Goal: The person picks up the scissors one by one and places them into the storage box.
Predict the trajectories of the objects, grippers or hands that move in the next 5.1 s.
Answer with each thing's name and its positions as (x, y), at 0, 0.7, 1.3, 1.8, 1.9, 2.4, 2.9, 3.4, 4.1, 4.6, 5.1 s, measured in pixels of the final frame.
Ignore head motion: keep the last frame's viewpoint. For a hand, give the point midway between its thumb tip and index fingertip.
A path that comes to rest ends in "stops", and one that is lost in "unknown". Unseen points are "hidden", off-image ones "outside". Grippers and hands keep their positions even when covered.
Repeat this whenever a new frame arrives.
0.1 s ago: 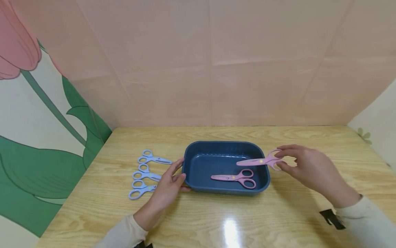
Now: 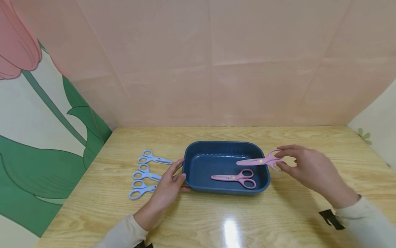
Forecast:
pink scissors: (261, 162) (257, 162) (252, 168) (231, 172) stops
right hand: (283, 161) (280, 163) (272, 164) (270, 163) (270, 162) (272, 160) (272, 159) (273, 159) (272, 160) (273, 163) (274, 165)

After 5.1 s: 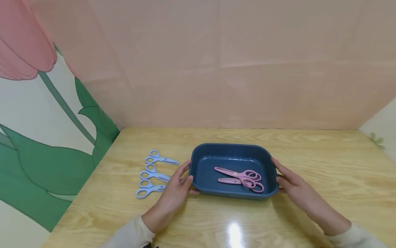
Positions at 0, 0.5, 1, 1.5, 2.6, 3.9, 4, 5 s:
left hand: (199, 169) (199, 168) (189, 159) (167, 149) (160, 158) (157, 170) (157, 170) (154, 167)

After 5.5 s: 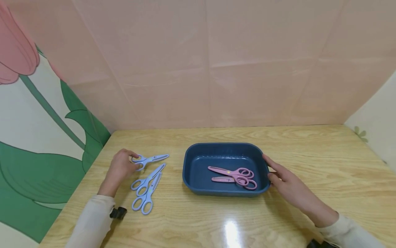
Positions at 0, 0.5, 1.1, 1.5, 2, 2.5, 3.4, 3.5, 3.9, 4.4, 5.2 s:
light blue scissors: (150, 160) (149, 159) (152, 160) (153, 159) (155, 158) (157, 158) (156, 156) (156, 155) (157, 154) (158, 154) (160, 157)
left hand: (147, 163) (148, 161) (150, 162) (151, 161) (153, 160) (154, 159) (152, 158) (152, 158) (152, 157) (153, 157) (156, 159)

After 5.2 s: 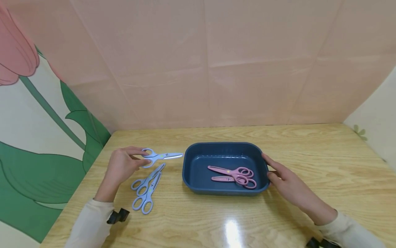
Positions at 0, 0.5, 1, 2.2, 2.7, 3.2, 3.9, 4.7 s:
light blue scissors: (160, 156) (161, 158) (163, 158) (169, 162) (173, 163) (176, 165) (179, 166) (212, 183)
left hand: (156, 159) (156, 159) (158, 159) (164, 164) (167, 163) (169, 165) (172, 163) (176, 164)

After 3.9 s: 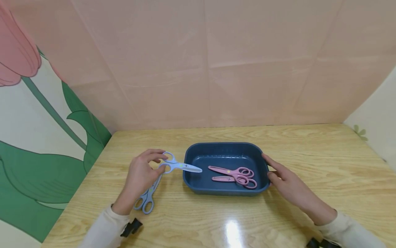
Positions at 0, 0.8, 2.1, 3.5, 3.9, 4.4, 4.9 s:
light blue scissors: (180, 166) (212, 183) stops
left hand: (173, 163) (176, 164) (163, 167) (146, 187) (151, 184) (153, 181) (152, 179)

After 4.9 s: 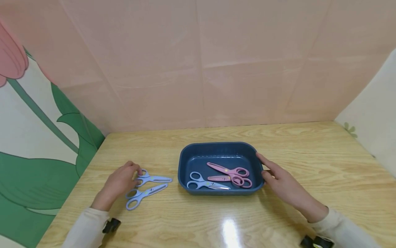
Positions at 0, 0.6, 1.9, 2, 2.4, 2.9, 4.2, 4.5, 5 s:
light blue scissors: (152, 178) (153, 179) (158, 175) (158, 175) (158, 175) (158, 175) (158, 173) (160, 173) (156, 168)
left hand: (147, 181) (149, 180) (155, 175) (155, 176) (155, 176) (156, 175) (157, 173) (157, 172) (153, 168)

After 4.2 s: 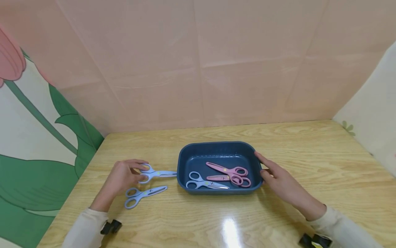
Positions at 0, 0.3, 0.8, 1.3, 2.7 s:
light blue scissors: (157, 174) (159, 173) (155, 169) (155, 165) (168, 167)
left hand: (156, 173) (157, 172) (153, 168) (153, 165) (163, 167)

